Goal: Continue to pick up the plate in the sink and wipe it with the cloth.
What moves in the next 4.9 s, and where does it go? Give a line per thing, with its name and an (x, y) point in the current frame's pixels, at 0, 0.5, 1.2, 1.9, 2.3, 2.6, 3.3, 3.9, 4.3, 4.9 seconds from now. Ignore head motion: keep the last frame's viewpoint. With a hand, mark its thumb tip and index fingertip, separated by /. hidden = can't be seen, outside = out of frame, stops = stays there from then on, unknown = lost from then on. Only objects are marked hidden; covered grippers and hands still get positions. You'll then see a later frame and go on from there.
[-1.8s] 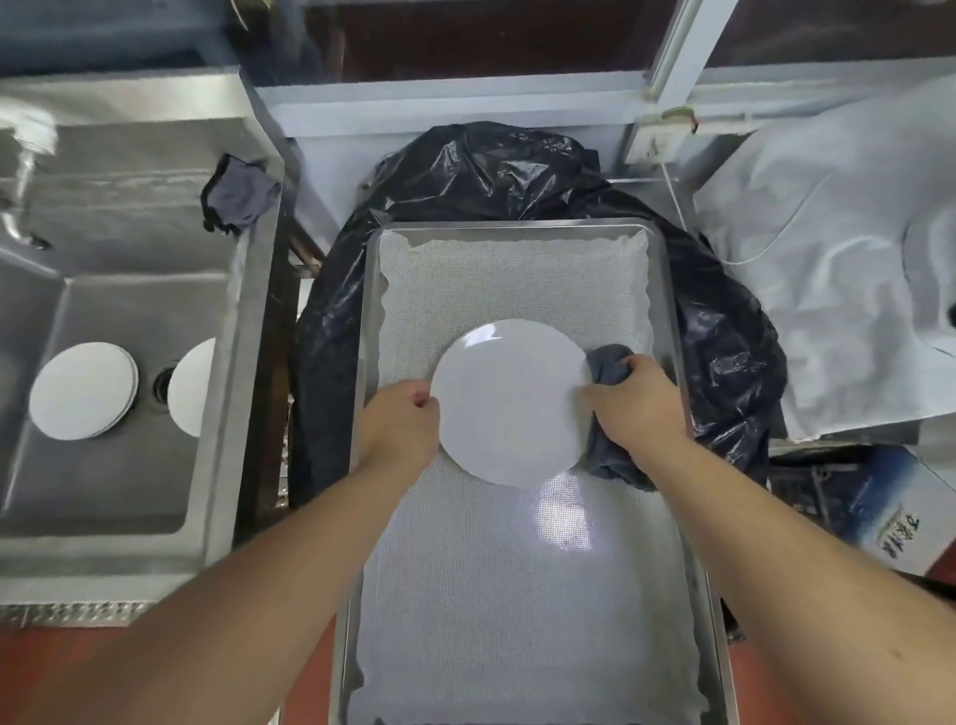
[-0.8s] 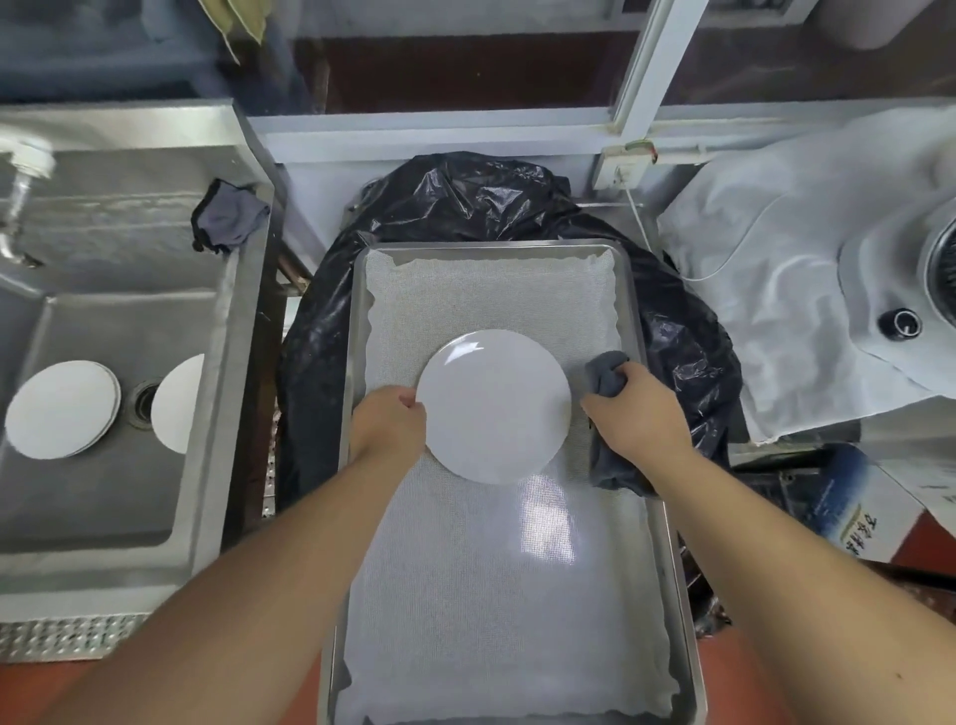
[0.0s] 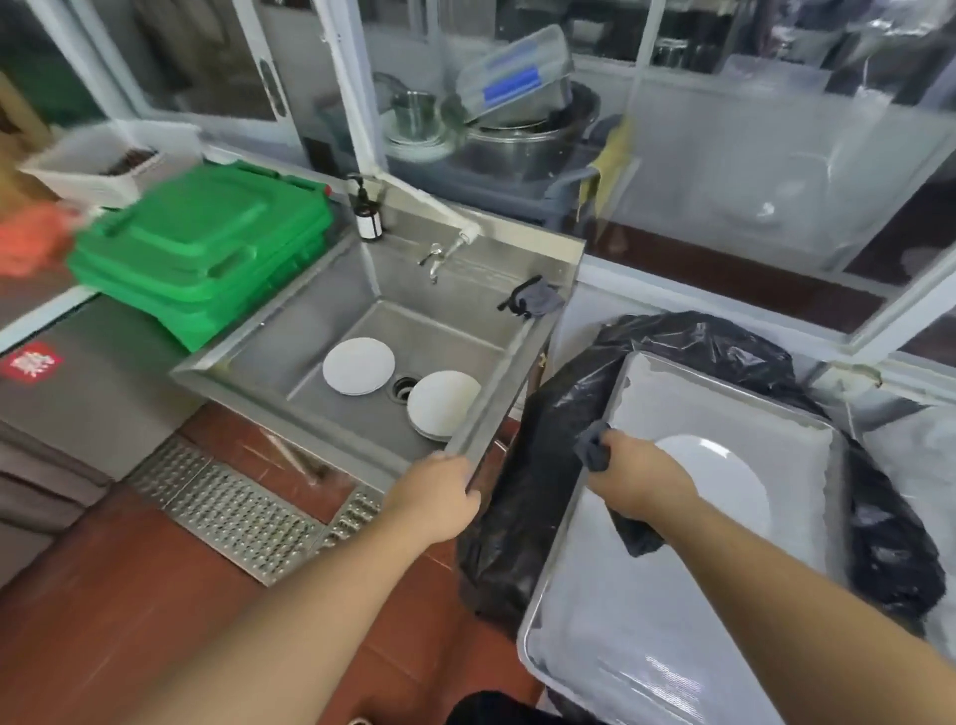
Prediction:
white round plate: (358, 365) (358, 365) (358, 365) (358, 365) (358, 365) (358, 365) (359, 364) (353, 360) (336, 349) (322, 275)
dark grey cloth: (617, 490) (344, 493) (304, 361) (359, 356) (365, 386) (371, 395) (370, 399) (369, 401) (356, 387) (339, 287)
left hand: (474, 488)/(467, 474) (182, 539)/(185, 516) (165, 390)/(172, 374) (270, 341)/(275, 343) (302, 357)/(304, 360) (320, 370)/(316, 377) (331, 377)/(328, 381) (324, 370)/(328, 369) (320, 356)/(327, 347) (297, 281)/(305, 257)
right hand: (592, 471)/(595, 450) (316, 486)/(332, 450) (283, 355)/(294, 345) (352, 346)/(366, 344) (361, 379)/(376, 379) (368, 390)/(379, 390) (368, 393)/(376, 391) (366, 395)/(375, 396) (365, 371)/(367, 380) (347, 262)/(358, 266)

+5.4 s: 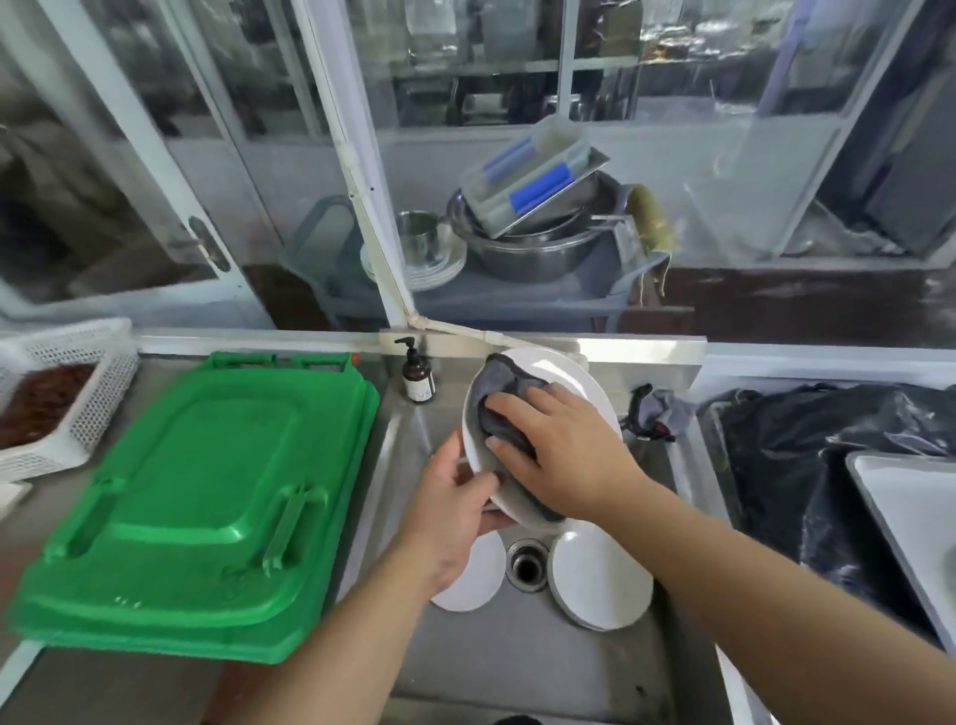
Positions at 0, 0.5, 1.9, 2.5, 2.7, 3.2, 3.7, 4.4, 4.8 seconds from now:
white round plate: (541, 435) (506, 361) (475, 324) (480, 323) (489, 325) (494, 379) (474, 336) (484, 355) (523, 386)
dark grey cloth: (511, 426) (563, 346) (568, 373) (576, 364) (551, 403) (594, 363) (542, 404) (587, 371) (489, 364)
left hand: (497, 484)/(508, 423) (471, 418)/(458, 341) (441, 390)/(405, 313) (413, 319)/(428, 320) (427, 344)/(430, 329) (417, 351)/(430, 340) (418, 356)/(430, 348) (427, 386)/(443, 355) (461, 419)/(486, 391)
right hand: (495, 440)/(490, 404) (552, 302)/(561, 288) (549, 329)/(560, 322) (567, 312)/(582, 307) (554, 350)/(570, 350) (565, 319)/(588, 285) (548, 356)/(568, 351) (557, 351)/(586, 320) (474, 357)/(474, 326)

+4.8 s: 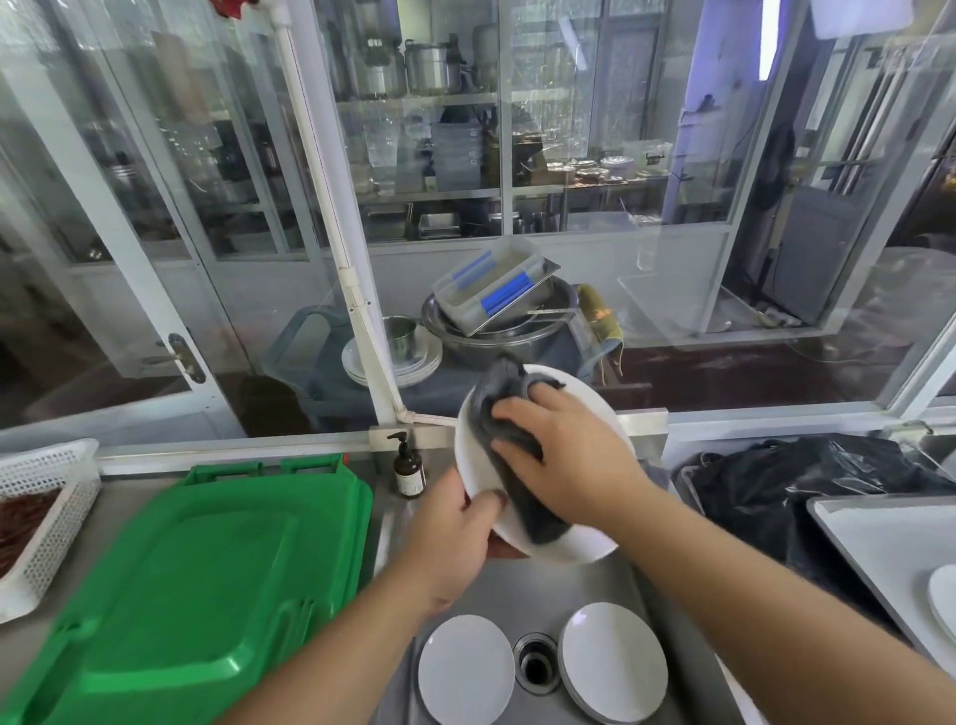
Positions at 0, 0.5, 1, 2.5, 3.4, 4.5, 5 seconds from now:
white round plate: (542, 463) (484, 404) (540, 440) (550, 437) (498, 470) (526, 490) (522, 474)
dark grey cloth: (515, 445) (571, 422) (520, 428) (587, 517) (626, 472) (587, 448) (608, 473)
left hand: (496, 498)/(513, 470) (462, 458)/(463, 415) (504, 490)/(512, 462) (479, 471)/(471, 411) (467, 467)/(469, 447) (508, 492)/(514, 474) (509, 495)/(504, 462)
right hand: (503, 441)/(498, 415) (554, 402)/(560, 375) (502, 422)/(505, 389) (612, 424)/(566, 414) (631, 421)/(612, 437) (563, 393)/(570, 417) (582, 408)/(578, 420)

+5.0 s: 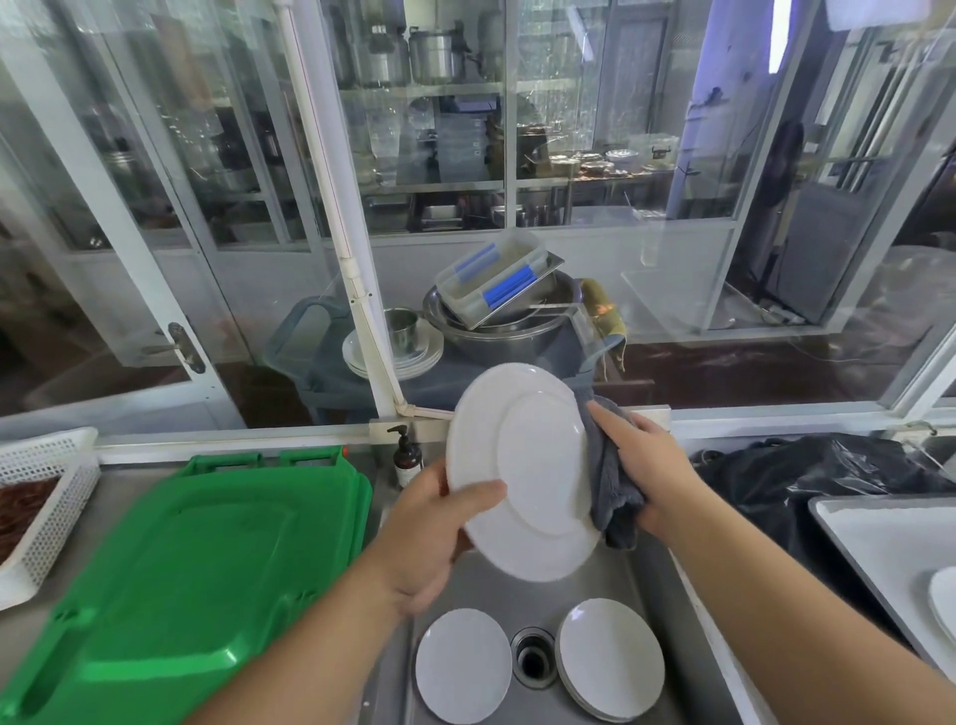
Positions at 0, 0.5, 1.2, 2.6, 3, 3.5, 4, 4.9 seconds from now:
white round plate: (524, 471) (519, 468) (526, 449) (517, 425) (529, 430) (495, 413) (523, 438) (532, 462)
dark grey cloth: (611, 471) (599, 453) (623, 454) (596, 478) (605, 485) (567, 482) (560, 398) (576, 400)
left hand: (510, 493)/(506, 459) (482, 437)/(506, 443) (466, 411)/(487, 411) (485, 403)/(495, 409) (506, 422)/(513, 409) (478, 420)/(485, 407) (500, 435)/(510, 422) (504, 466)/(512, 449)
right hand: (586, 405)/(581, 417) (572, 384)/(574, 395) (591, 395)/(590, 396) (599, 409)/(594, 414) (604, 420)/(598, 424) (561, 456)/(566, 440) (546, 382)/(544, 350) (555, 353)/(550, 360)

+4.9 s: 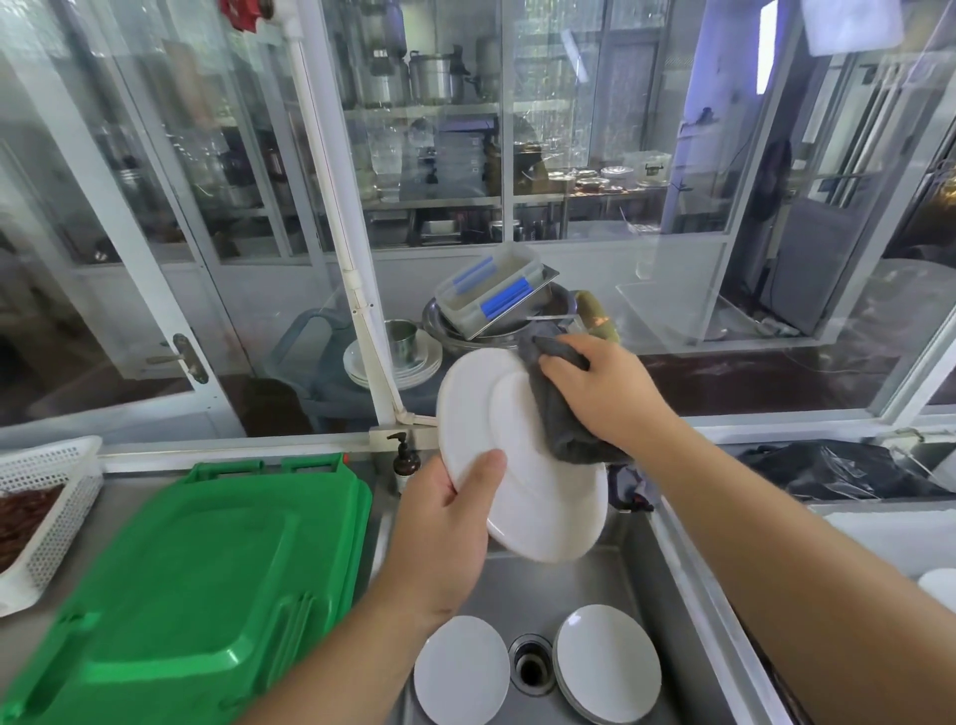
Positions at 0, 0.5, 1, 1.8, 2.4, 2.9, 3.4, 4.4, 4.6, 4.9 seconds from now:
white round plate: (523, 454) (497, 398) (557, 413) (536, 453) (482, 488) (559, 555) outside outside outside outside
dark grey cloth: (566, 401) (565, 519) (630, 468) (631, 542) (598, 544) (680, 648) outside hidden hidden outside
left hand: (497, 457)/(505, 444) (494, 447)/(502, 453) (508, 483)/(551, 425) (480, 453)/(472, 385) (406, 482)/(422, 452) (478, 525)/(497, 507) (753, 655)/(772, 654) outside outside outside
right hand: (546, 356)/(541, 363) (553, 470)/(533, 492) (617, 375)/(582, 415) (619, 441)/(573, 451) (558, 493)/(551, 482) (655, 583)/(646, 570) outside unknown

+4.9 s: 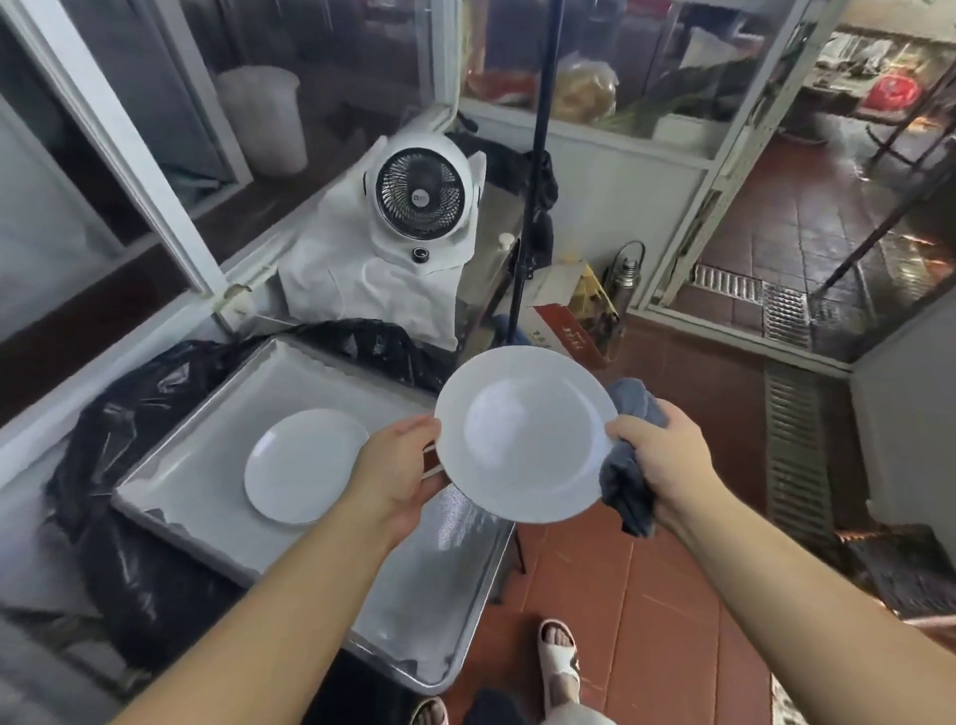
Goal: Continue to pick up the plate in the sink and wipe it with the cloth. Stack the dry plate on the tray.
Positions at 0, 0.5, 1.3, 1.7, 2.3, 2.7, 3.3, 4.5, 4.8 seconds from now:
white round plate: (527, 433) (442, 430) (323, 460) (314, 463) (313, 466) (312, 463) (300, 470) stops
dark grey cloth: (630, 457) (522, 389) (376, 409) (363, 411) (358, 415) (366, 404) (380, 412) outside outside
left hand: (443, 436)/(458, 425) (384, 454)/(386, 436) (269, 509)/(264, 501) (260, 516)/(273, 506) (259, 513)/(282, 511) (257, 515)/(278, 507) (265, 518)/(279, 523) outside outside
right hand: (610, 433)/(611, 422) (496, 389)/(495, 382) (357, 404)/(360, 393) (345, 408)/(348, 398) (345, 411)/(341, 402) (351, 401)/(357, 392) (328, 394)/(360, 400) outside outside

